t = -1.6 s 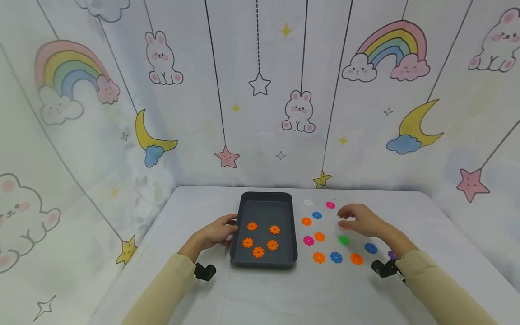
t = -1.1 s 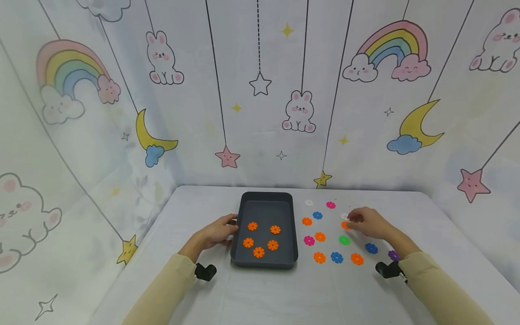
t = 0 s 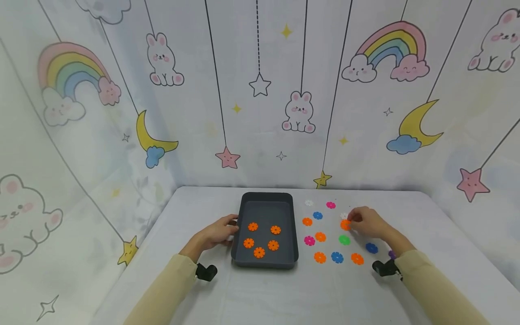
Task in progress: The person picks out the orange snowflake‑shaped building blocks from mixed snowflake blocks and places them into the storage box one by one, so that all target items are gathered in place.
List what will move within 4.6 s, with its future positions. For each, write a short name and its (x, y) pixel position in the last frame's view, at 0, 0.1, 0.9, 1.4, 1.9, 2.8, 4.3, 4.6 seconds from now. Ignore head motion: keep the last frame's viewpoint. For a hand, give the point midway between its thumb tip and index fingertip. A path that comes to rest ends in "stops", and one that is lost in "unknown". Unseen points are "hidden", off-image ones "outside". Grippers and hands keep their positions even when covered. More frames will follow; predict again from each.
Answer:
orange snowflake block: (345, 225) (343, 222) (275, 204) (259, 211) stops
orange snowflake block: (320, 237) (320, 237) (320, 237) (320, 237) (320, 237) (320, 237) (321, 237) (313, 227)
right hand: (350, 224) (347, 221) (280, 203) (265, 211) (264, 213) (298, 213) (324, 235) (317, 226)

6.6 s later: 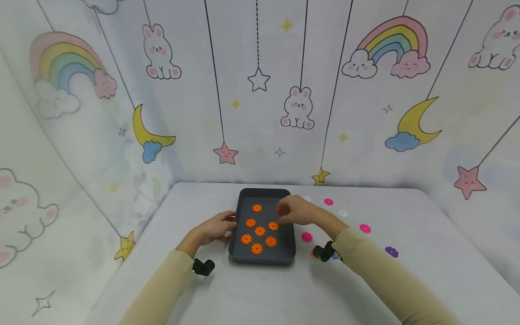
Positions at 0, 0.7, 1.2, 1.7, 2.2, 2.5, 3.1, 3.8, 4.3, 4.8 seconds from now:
orange snowflake block: (354, 255) (354, 255) (353, 255) (356, 255) (345, 240) (322, 223) (282, 210) (264, 215) stops
right hand: (280, 220) (339, 233) (356, 256) (360, 255) (349, 241) (327, 224) (288, 210) (268, 214) (268, 217) (281, 209)

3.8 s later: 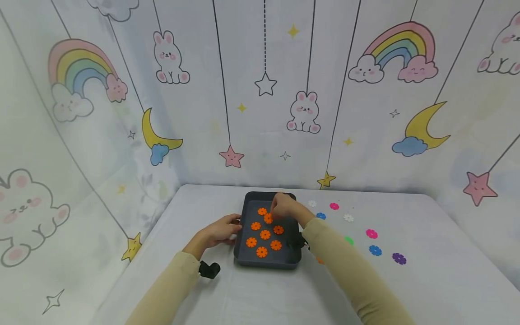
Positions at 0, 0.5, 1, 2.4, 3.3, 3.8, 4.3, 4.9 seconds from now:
orange snowflake block: (310, 222) (310, 222) (310, 222) (311, 222) (292, 209) (285, 219) stops
right hand: (274, 217) (273, 221) (287, 212) (313, 223) (296, 209) (286, 217) (285, 217) (306, 221)

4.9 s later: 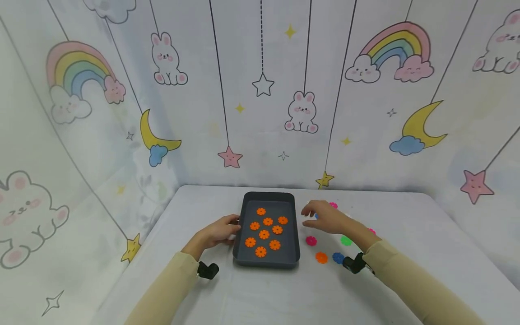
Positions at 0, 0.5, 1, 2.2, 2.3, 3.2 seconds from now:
orange snowflake block: (321, 257) (321, 257) (321, 257) (284, 212) (281, 211) (274, 212)
right hand: (304, 221) (321, 249) (323, 259) (287, 211) (284, 210) (278, 209)

